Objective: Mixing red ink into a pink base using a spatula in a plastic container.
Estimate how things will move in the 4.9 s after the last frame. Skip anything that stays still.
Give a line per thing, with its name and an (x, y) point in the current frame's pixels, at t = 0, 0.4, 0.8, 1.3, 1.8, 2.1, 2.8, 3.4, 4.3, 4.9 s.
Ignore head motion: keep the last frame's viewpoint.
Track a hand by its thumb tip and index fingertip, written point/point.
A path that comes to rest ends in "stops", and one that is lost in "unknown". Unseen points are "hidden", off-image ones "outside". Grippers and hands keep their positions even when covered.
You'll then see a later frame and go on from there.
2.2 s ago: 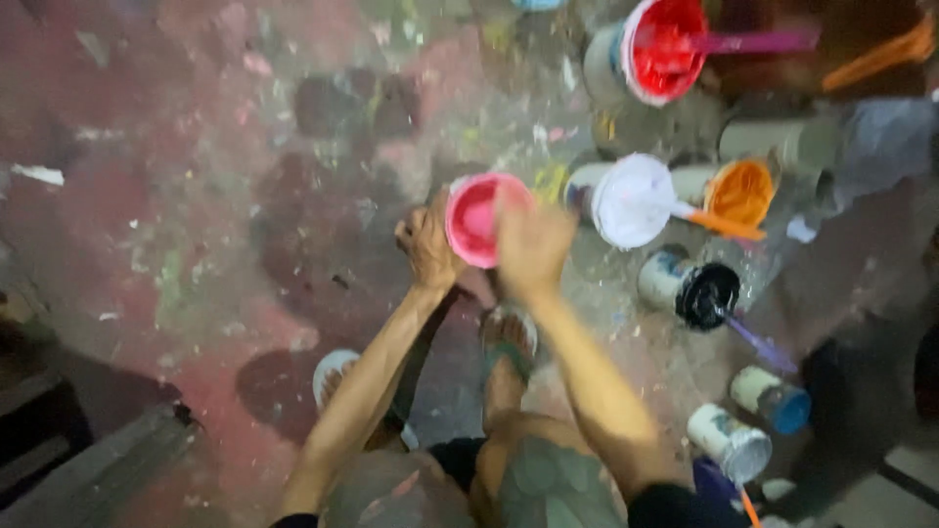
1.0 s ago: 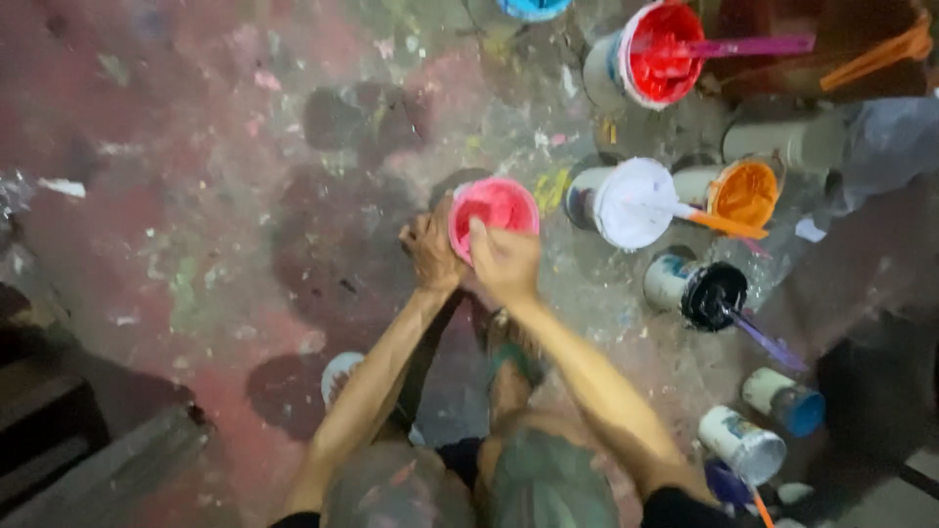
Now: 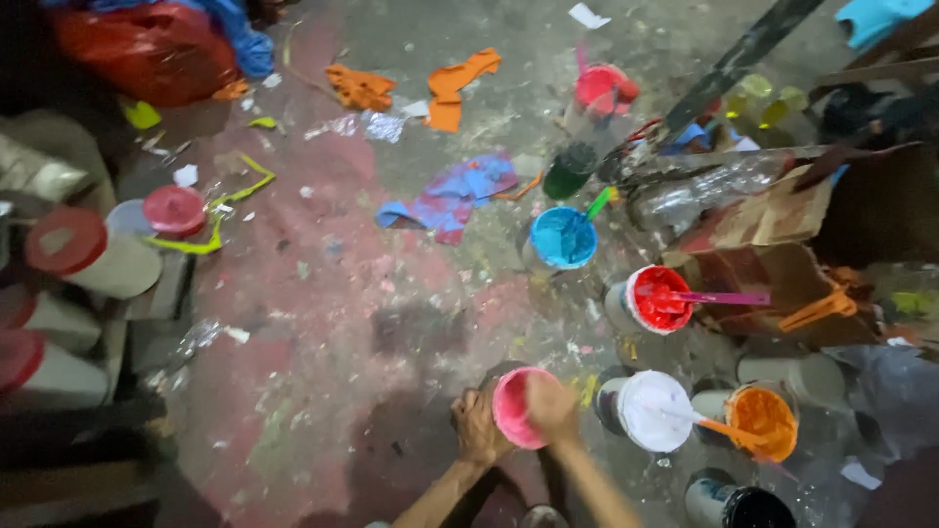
pink-coated spatula with orange handle: (531, 402) (529, 406) (529, 402) (561, 406) (530, 377) (520, 393) (537, 380) (525, 392) (523, 389) (535, 413)
left hand: (525, 428)/(493, 381) (520, 418)/(501, 379) (509, 425)/(498, 393) (510, 421)/(504, 388) (501, 405)/(501, 386) (504, 416)/(510, 387) (511, 415)/(501, 375) stops
right hand: (529, 379)/(538, 414) (527, 381)/(523, 402) (516, 378)/(520, 391) (577, 427)/(575, 454) (537, 364)/(535, 397) (536, 418)/(550, 434) (550, 362)/(545, 403) (560, 396)/(561, 407) (543, 359)/(528, 397) (561, 352)/(562, 358)

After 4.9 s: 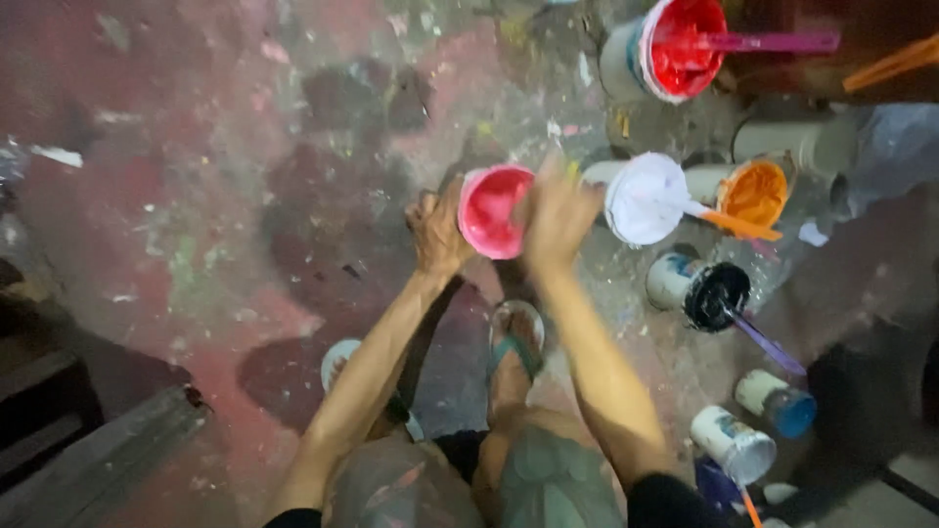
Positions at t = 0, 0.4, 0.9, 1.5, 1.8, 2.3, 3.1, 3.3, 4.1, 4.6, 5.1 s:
pink-coated spatula with orange handle: (514, 220) (496, 212) (509, 196) (507, 209) (515, 192) (513, 204) (524, 191) (518, 192) (522, 209) (506, 201) (518, 233)
right hand: (548, 143)/(547, 150) (526, 166)/(535, 153) (523, 172)/(514, 213) (500, 144)/(512, 153) (519, 142)/(523, 182) (518, 116)/(531, 166) (541, 134)/(537, 175) (518, 146)/(522, 175) (504, 247)/(530, 249) (547, 177)/(543, 221) (528, 222)/(548, 259)

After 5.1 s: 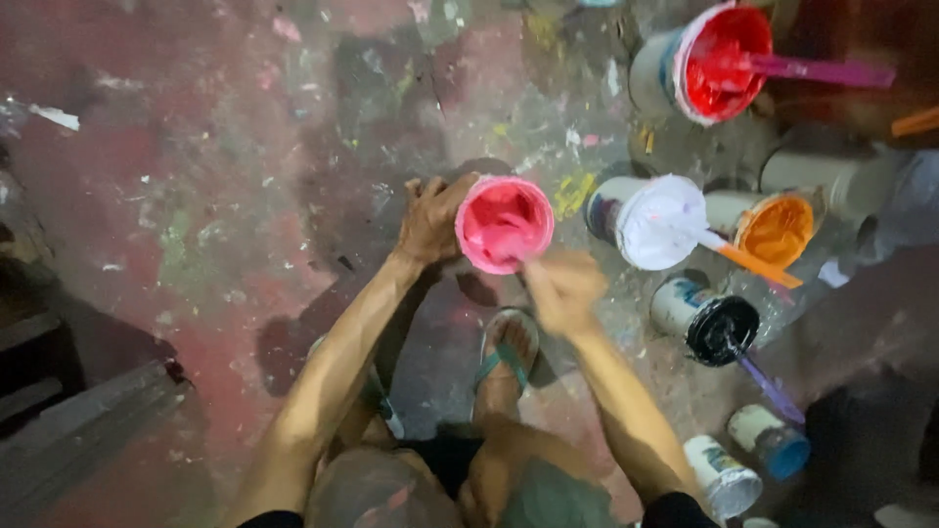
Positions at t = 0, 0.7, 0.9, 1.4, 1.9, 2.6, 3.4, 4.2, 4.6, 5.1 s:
plastic tub of pink ink: (500, 224) (505, 231) (509, 222) (502, 221) (506, 212) (506, 214) (502, 221) (506, 218) (506, 215) (480, 153)
pink-coated spatula with orange handle: (518, 249) (503, 247) (500, 234) (521, 203) (515, 216) (517, 223) (514, 228) (531, 207) (520, 221) (520, 199)
left hand: (475, 227)/(479, 187) (484, 234)/(467, 182) (492, 236)/(470, 182) (490, 230)/(468, 184) (489, 230)/(463, 186) (490, 223)/(465, 184) (483, 232)/(461, 191) (488, 232)/(466, 192) (490, 226)/(467, 184) (436, 186)/(438, 127)
right hand: (529, 240)/(546, 279) (532, 198)/(512, 245) (525, 202)/(508, 252) (570, 171)/(551, 201) (573, 171)/(550, 187) (542, 183)/(518, 225) (559, 172)/(548, 180) (560, 162)/(561, 172) (541, 179)/(528, 219) (569, 131)/(546, 195)

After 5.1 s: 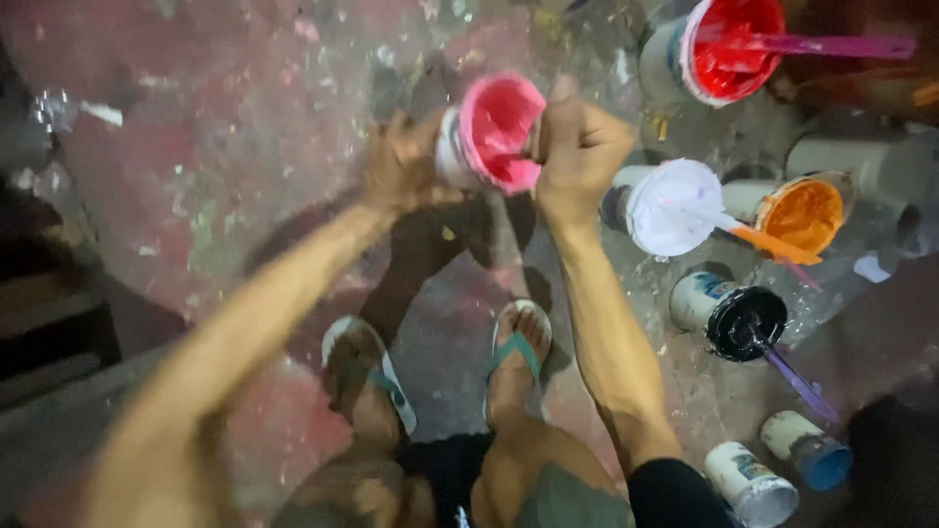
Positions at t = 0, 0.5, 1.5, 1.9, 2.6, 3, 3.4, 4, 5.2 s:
plastic tub of pink ink: (493, 136) (501, 220) (520, 251) (522, 228) (532, 220) (531, 207) (531, 213) (529, 213) (527, 227)
pink-coated spatula with orange handle: (521, 161) (534, 196) (538, 243) (537, 220) (543, 221) (525, 213) (556, 203) (541, 209) (515, 219)
left hand: (451, 171)/(452, 111) (516, 258)/(480, 237) (514, 259)/(486, 231) (511, 230)/(488, 199) (524, 224)/(493, 200) (511, 221)/(489, 192) (541, 239)/(490, 193) (511, 223)/(493, 194) (517, 255)/(499, 187)
right hand: (566, 89)/(548, 158) (574, 194)/(570, 227) (563, 170)/(555, 169) (553, 175)/(545, 217) (564, 184)/(542, 225) (562, 181)/(554, 191) (614, 125)/(592, 165) (542, 184)/(539, 202) (520, 216)/(547, 242)

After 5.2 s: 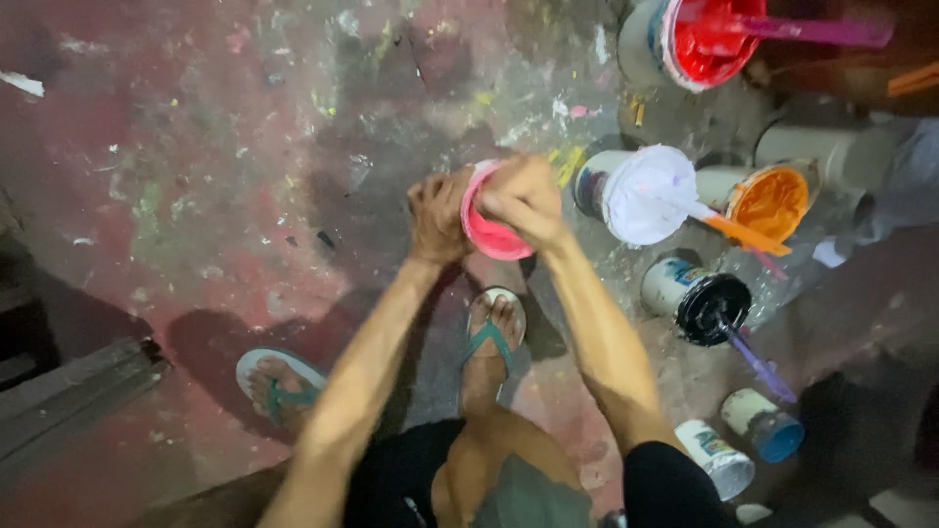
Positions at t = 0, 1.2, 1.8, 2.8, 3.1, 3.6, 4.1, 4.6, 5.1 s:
plastic tub of pink ink: (500, 211) (504, 188) (500, 194) (506, 187) (503, 185) (498, 198) (504, 182) (502, 191) (501, 197)
pink-coated spatula with orange handle: (489, 204) (492, 211) (517, 188) (507, 195) (505, 185) (511, 200) (504, 193) (546, 188) (512, 198)
left hand: (490, 241)/(471, 170) (487, 216)/(469, 174) (489, 211)/(464, 157) (482, 201)/(461, 161) (486, 208)/(459, 160) (491, 212)/(463, 165) (491, 199)/(465, 159) (479, 204)/(460, 163) (475, 210)/(482, 160)
right hand: (494, 201)/(522, 228) (541, 192)/(532, 206) (546, 144)/(540, 167) (521, 143)/(523, 196) (506, 170)/(506, 206) (515, 153)/(513, 203) (482, 203)/(502, 235) (665, 156)/(616, 202) (518, 183)/(554, 224)

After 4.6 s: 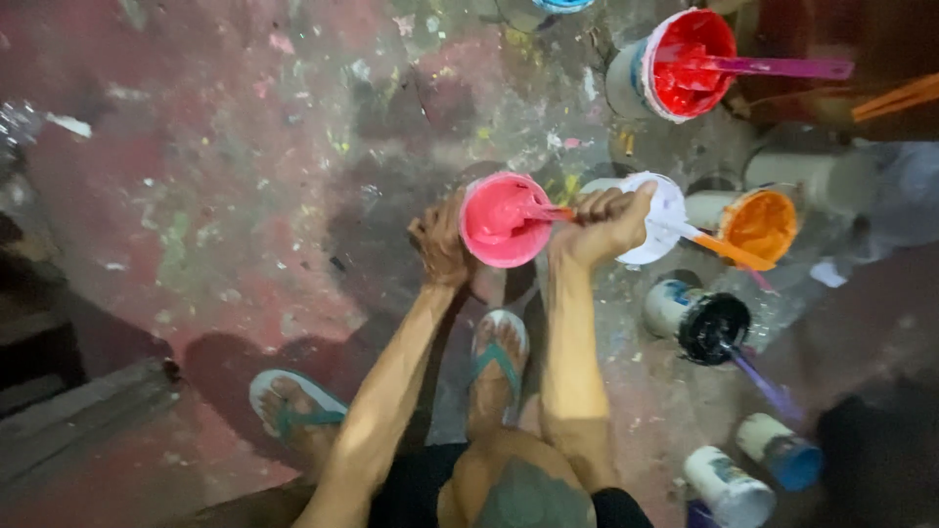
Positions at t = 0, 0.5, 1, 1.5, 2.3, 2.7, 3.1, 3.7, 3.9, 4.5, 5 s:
plastic tub of pink ink: (502, 220) (501, 225) (493, 238) (504, 211) (500, 216) (502, 215) (504, 219) (503, 213) (505, 214) stops
pink-coated spatula with orange handle: (540, 214) (507, 223) (509, 236) (525, 236) (521, 306) (526, 330) (550, 311) (555, 254) (555, 252) (558, 256) (575, 289)
left hand: (480, 232)/(462, 195) (476, 238)/(482, 191) (473, 239)/(481, 192) (473, 224)/(472, 198) (482, 229)/(476, 195) (490, 248)/(481, 198) (497, 251)/(479, 190) (497, 250)/(467, 195) (499, 249)/(467, 196) (503, 245)/(470, 196) (502, 252)/(467, 196)
right hand: (646, 184)/(605, 226) (513, 209)/(547, 246) (528, 225)/(527, 270) (532, 249)/(545, 295) (529, 376)/(546, 413) (555, 405)/(572, 439) (651, 383)/(637, 405) (659, 307)/(634, 335) (621, 297)/(620, 303) (594, 318)/(601, 342) (604, 346)/(611, 377)

